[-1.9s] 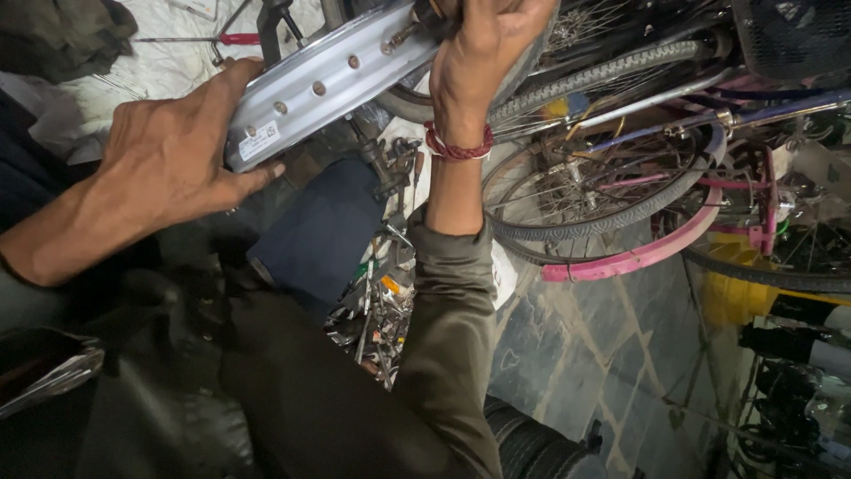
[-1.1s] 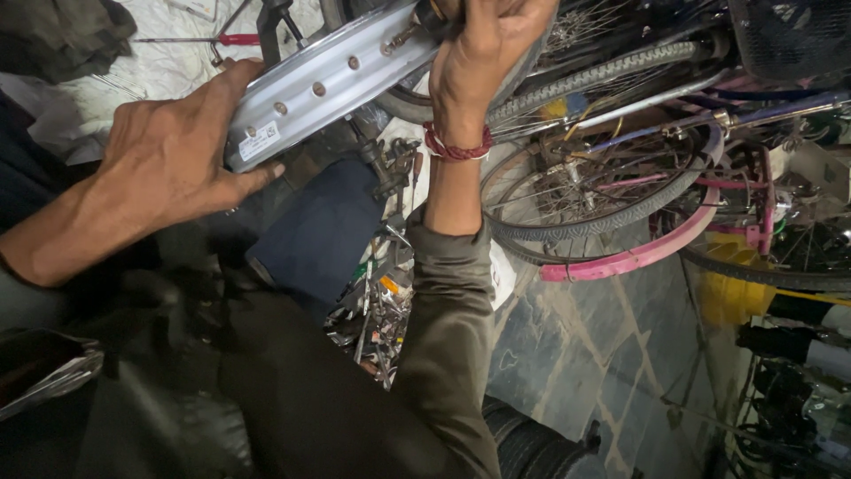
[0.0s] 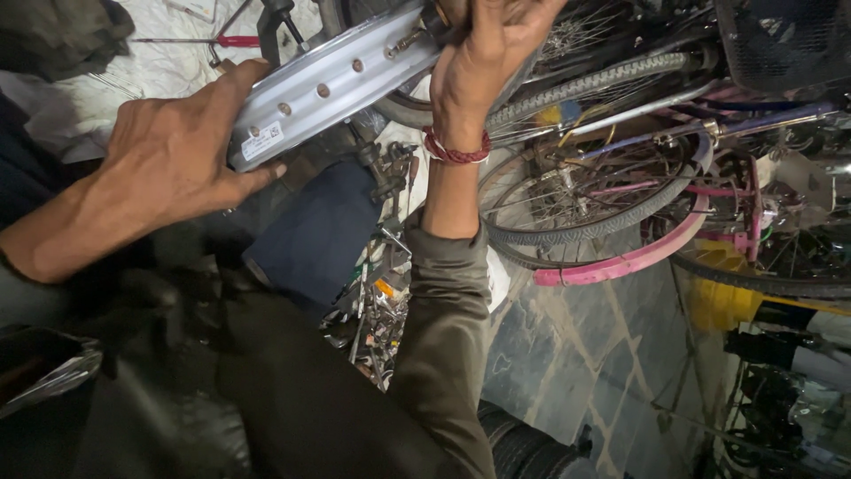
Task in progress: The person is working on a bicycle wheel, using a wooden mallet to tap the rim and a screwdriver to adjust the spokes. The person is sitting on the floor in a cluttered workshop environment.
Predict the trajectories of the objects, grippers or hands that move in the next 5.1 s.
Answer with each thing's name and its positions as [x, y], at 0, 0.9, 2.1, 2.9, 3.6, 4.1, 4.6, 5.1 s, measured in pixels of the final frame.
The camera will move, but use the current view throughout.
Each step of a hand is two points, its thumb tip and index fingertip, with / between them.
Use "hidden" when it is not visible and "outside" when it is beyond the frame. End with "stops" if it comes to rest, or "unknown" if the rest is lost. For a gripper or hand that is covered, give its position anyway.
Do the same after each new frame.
silver spoked wheel rim: [339, 80] [331, 85] [327, 85] [324, 89] [327, 83] [323, 85] [319, 87] [334, 85]
wooden-handled screwdriver: [437, 16] [413, 24] [411, 23] [420, 21] [429, 17] [398, 27] [395, 26] [446, 12]
left hand: [266, 170]/[250, 65] [264, 175]/[254, 62] [288, 169]/[262, 40] [266, 176]/[252, 69] [267, 178]/[251, 67] [276, 171]/[261, 60] [278, 170]/[260, 56] [309, 167]/[288, 37]

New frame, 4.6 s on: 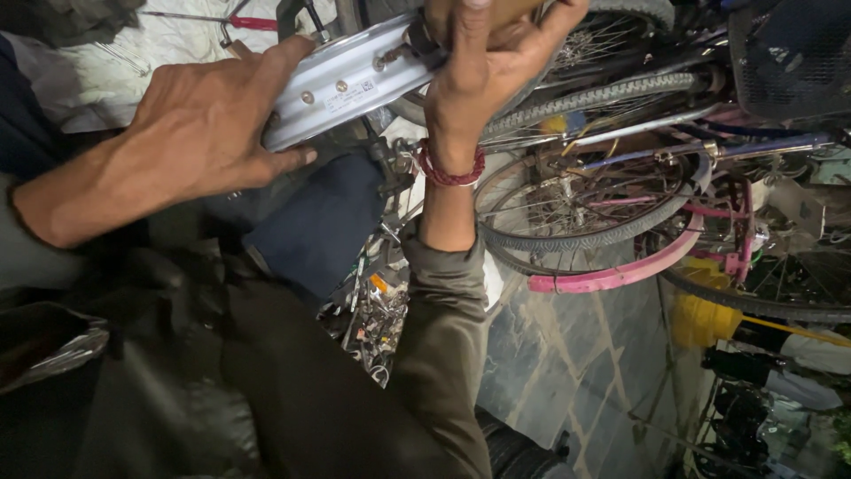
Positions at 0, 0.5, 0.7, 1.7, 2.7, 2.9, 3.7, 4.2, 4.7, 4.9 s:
silver spoked wheel rim: [351, 80] [368, 80] [372, 75] [385, 76] [372, 83] [370, 83] [368, 83] [382, 88] stops
wooden-handled screwdriver: [436, 28] [484, 19] [509, 21] hidden [464, 39] [465, 38] [515, 25] [503, 41] [495, 41] [494, 41]
left hand: [299, 158]/[297, 43] [332, 159]/[329, 27] [324, 154]/[323, 34] [326, 159]/[322, 45] [331, 161]/[327, 39] [333, 166]/[326, 39] [271, 175]/[259, 68] [306, 171]/[304, 66] stops
right hand: [481, 2]/outside outside [561, 1]/outside unknown

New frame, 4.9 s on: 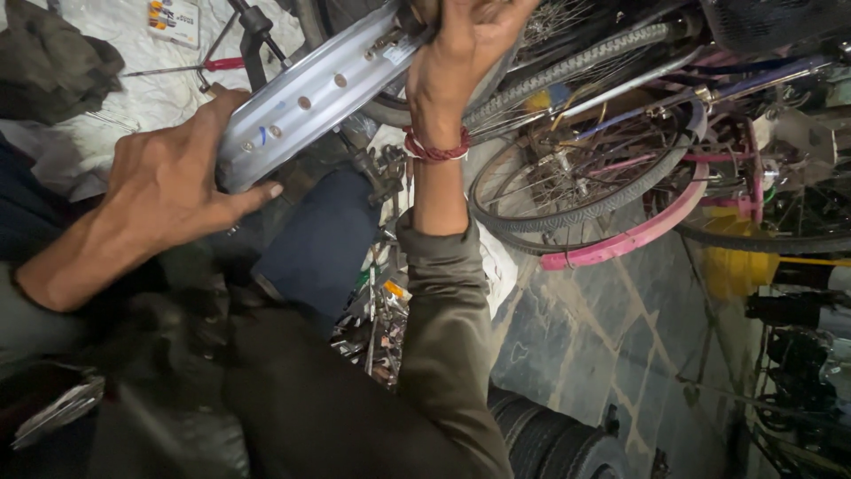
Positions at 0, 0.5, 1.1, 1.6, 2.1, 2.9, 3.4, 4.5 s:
silver spoked wheel rim: [319, 93] [316, 92] [317, 95] [314, 95] [309, 99] [304, 108] [307, 104] [301, 97]
wooden-handled screwdriver: [415, 16] [394, 28] [394, 34] [380, 38] [366, 41] [394, 35] [397, 32] outside
left hand: [271, 189]/[233, 91] [276, 186]/[241, 87] [277, 184]/[245, 83] [282, 179]/[253, 73] [282, 180]/[254, 66] [253, 204]/[200, 95] [249, 205]/[204, 112] [240, 196]/[203, 99]
right hand: outside outside outside outside [389, 6]/outside outside outside outside

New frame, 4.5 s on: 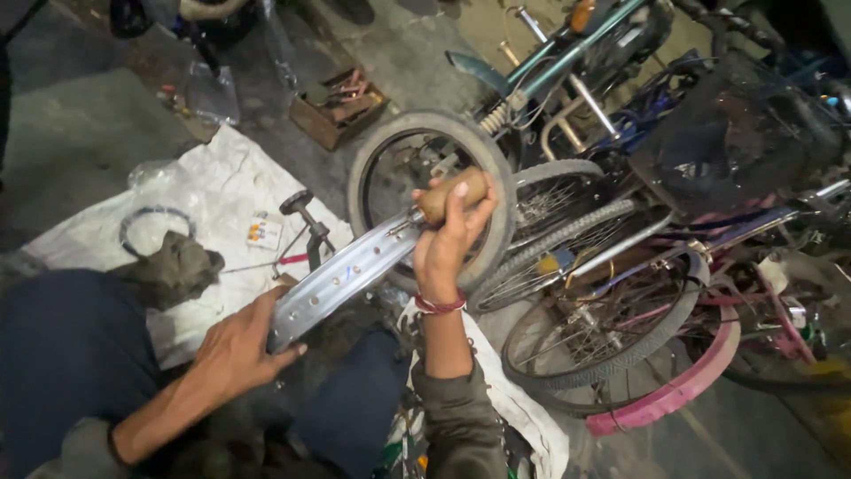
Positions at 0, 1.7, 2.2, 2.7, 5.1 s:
silver spoked wheel rim: [348, 275] [357, 274] [353, 278] [352, 275] [369, 266]
wooden-handled screwdriver: [441, 201] [428, 217] [413, 227] [399, 236] hidden
left hand: [300, 349]/[285, 282] [311, 352]/[289, 287] [318, 350]/[299, 287] [320, 343]/[301, 282] [336, 328]/[323, 262]
right hand: [460, 187]/[482, 172] [457, 204]/[466, 204] unknown

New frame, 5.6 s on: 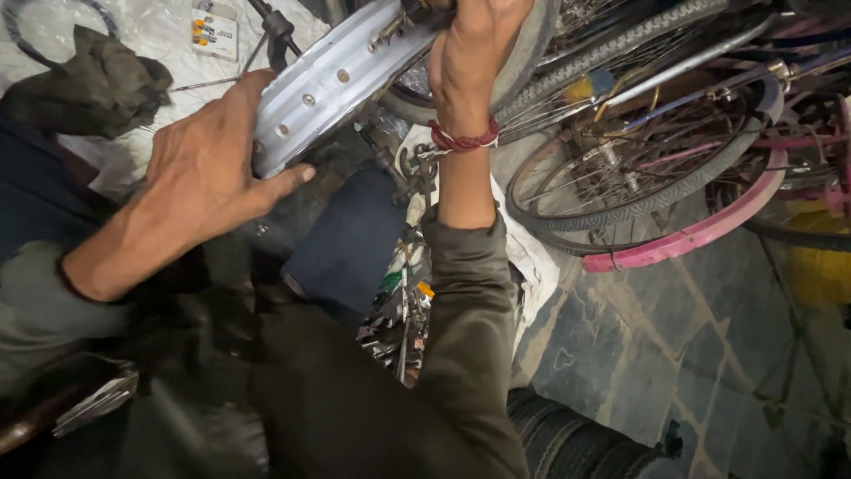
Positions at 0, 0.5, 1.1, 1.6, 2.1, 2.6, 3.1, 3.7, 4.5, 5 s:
silver spoked wheel rim: [343, 76] [343, 77] [329, 83] [328, 78] [327, 90] [328, 90] [327, 89] [332, 83] [323, 91] [323, 92]
wooden-handled screwdriver: [419, 8] [427, 12] [396, 24] [407, 13] [418, 4] [410, 10] [410, 7] [405, 22] [424, 8] [421, 9]
left hand: [302, 174]/[266, 74] [303, 178]/[263, 72] [303, 169]/[265, 62] [304, 172]/[257, 57] [268, 195]/[230, 102] [280, 189]/[239, 92] [280, 190]/[236, 96] [299, 174]/[266, 64] [280, 205]/[214, 89] [270, 202]/[218, 105]
right hand: outside outside/[478, 9] outside outside outside outside outside outside/[454, 18] outside outside

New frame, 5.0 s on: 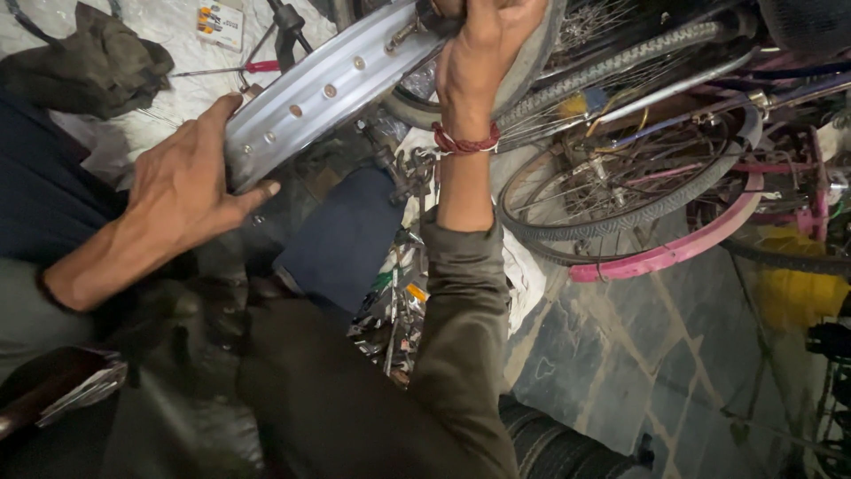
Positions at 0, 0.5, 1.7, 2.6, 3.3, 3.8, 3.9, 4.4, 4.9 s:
wooden-handled screwdriver: [436, 13] [424, 15] [413, 26] [416, 27] [411, 26] [410, 25] [420, 21] [424, 11] [444, 3]
left hand: [273, 194]/[228, 94] [280, 189]/[246, 90] [285, 184]/[256, 82] [290, 183]/[262, 77] [312, 163]/[290, 50] [315, 163]/[293, 51] [315, 166]/[291, 53] [272, 194]/[217, 96] [280, 192]/[237, 96]

